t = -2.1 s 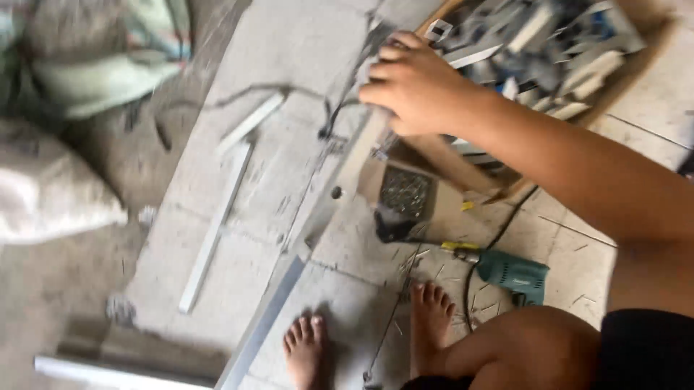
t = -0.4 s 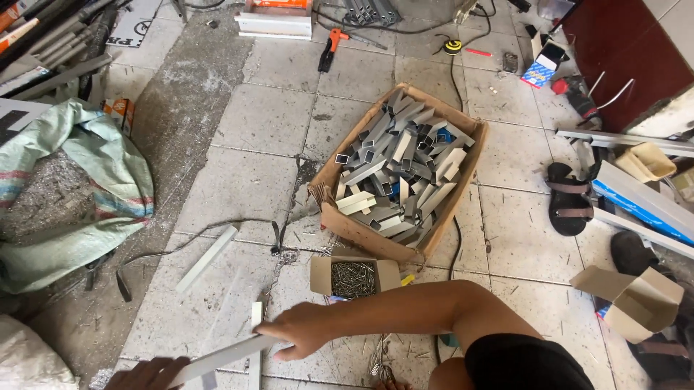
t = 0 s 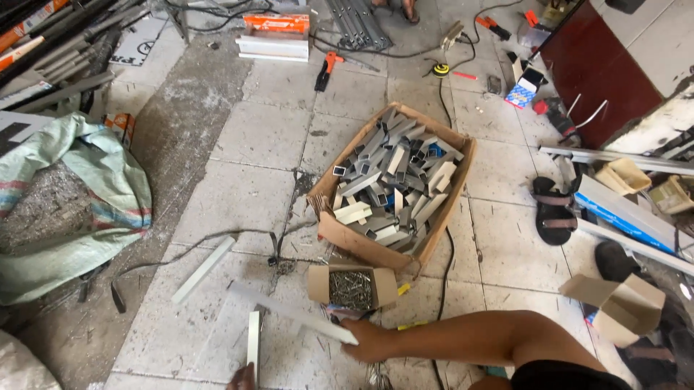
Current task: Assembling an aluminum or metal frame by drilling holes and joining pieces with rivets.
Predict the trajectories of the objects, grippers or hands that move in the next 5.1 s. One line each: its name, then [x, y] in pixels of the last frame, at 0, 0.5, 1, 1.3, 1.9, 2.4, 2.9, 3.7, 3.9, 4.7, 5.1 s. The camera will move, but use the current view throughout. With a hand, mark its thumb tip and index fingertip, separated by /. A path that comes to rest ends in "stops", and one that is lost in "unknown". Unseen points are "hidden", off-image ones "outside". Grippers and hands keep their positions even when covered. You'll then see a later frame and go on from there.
short aluminum crossbar: [293, 313] [271, 273] [243, 278] [235, 313] [236, 351] [245, 346] [250, 336] [251, 332] [254, 336] [262, 324] [279, 338]
long aluminum tube with hole: [253, 347] [259, 357] outside outside outside outside outside [267, 371] [269, 371] [276, 363] outside
green electric drill: [494, 372] [494, 372] [494, 372] [494, 372] [494, 372] hidden hidden hidden hidden hidden [475, 336]
left hand: [254, 364]/[250, 355] [264, 346]/[252, 311] outside/[252, 360] [258, 389]/[246, 361] outside/[249, 383] [264, 383]/[253, 352] [272, 377]/[262, 339] [272, 372]/[265, 337] [274, 375]/[270, 340] [282, 364]/[278, 332] [292, 371]/[282, 325]
right hand: [347, 346]/[340, 334] [324, 314]/[319, 298] [307, 315]/[300, 293] [310, 331]/[297, 315] [314, 347]/[300, 337] [321, 348]/[298, 333] [326, 343]/[305, 329] [324, 336]/[306, 326] [325, 338]/[308, 328] [337, 334]/[317, 318] [490, 337]/[477, 317]

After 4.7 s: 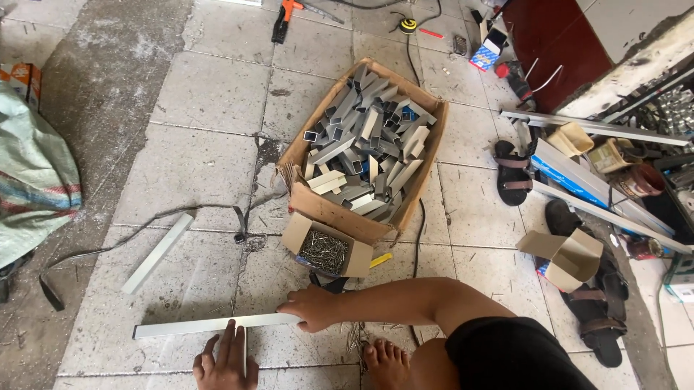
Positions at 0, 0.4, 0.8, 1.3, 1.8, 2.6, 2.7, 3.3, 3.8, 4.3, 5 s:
short aluminum crossbar: [221, 324] [243, 331] [225, 340] [210, 352] [191, 362] [180, 362] [180, 358] [186, 353] [183, 355] [181, 359] [184, 363]
long aluminum tube with hole: [241, 363] outside outside outside outside outside outside outside outside outside outside
green electric drill: hidden [436, 310] [443, 316] [447, 305] [373, 316] [298, 350] [292, 355] outside outside outside outside
right hand: [304, 324]/[282, 310] [451, 310]/[439, 293] [455, 320]/[464, 314] [464, 324]/[459, 304] [403, 331]/[375, 288] [335, 350]/[293, 328] [332, 354]/[285, 333] outside outside outside outside

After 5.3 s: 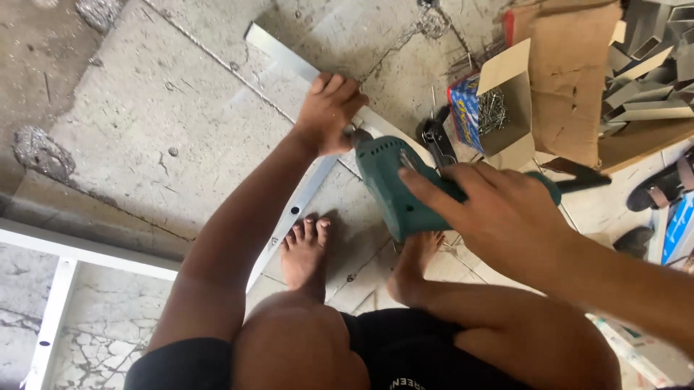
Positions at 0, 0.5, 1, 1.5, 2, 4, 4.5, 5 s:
short aluminum crossbar: [338, 95] [373, 108] [455, 119] [455, 119] [455, 119] [455, 119] [455, 119] [399, 126]
long aluminum tube with hole: [276, 238] [373, 310] [678, 385] [678, 385] [678, 385] hidden hidden [477, 174]
green electric drill: [401, 184] [558, 261] [492, 239] stops
yellow-handled rivet gun: [437, 141] [437, 141] [437, 141] [486, 194] [404, 219] hidden hidden outside
left hand: [355, 135]/[365, 98] [358, 128]/[370, 93] [374, 179]/[377, 145] [426, 197]/[420, 158] [408, 237]/[393, 211] unknown
right hand: [464, 211]/[410, 170] [568, 290]/[573, 274] [462, 233]/[482, 222] [457, 238]/[444, 211] [493, 101]/[486, 106] unknown

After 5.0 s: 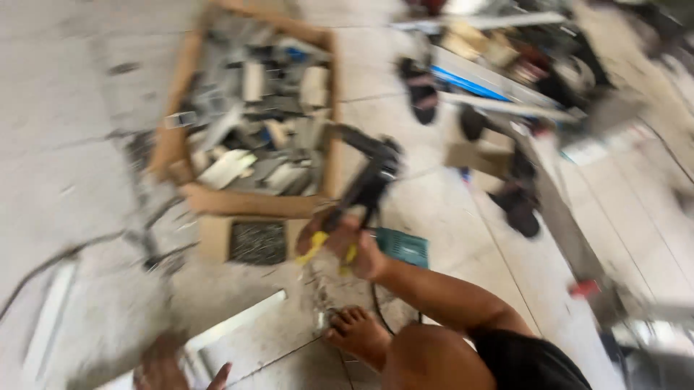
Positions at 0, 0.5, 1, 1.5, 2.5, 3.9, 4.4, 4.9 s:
short aluminum crossbar: [201, 341] [173, 348] [201, 330] [204, 291] [204, 291] [204, 291] [165, 288] [142, 250]
long aluminum tube with hole: [200, 374] outside outside outside outside outside outside outside
yellow-handled rivet gun: [358, 195] [227, 339] [212, 365] [202, 318] [209, 334] [238, 293] [267, 366] [267, 366]
left hand: [227, 366]/[178, 334] [189, 370]/[164, 343] [180, 364]/[165, 352] [176, 363]/[158, 359] [145, 364]/[182, 331] [232, 385]/[208, 356] outside outside
right hand: [341, 236]/[300, 246] [254, 339]/[265, 344] [233, 362]/[245, 352] [244, 313]/[248, 298] [263, 327]/[263, 309] [283, 293]/[293, 289] [246, 290]/[238, 283] outside/[140, 374]

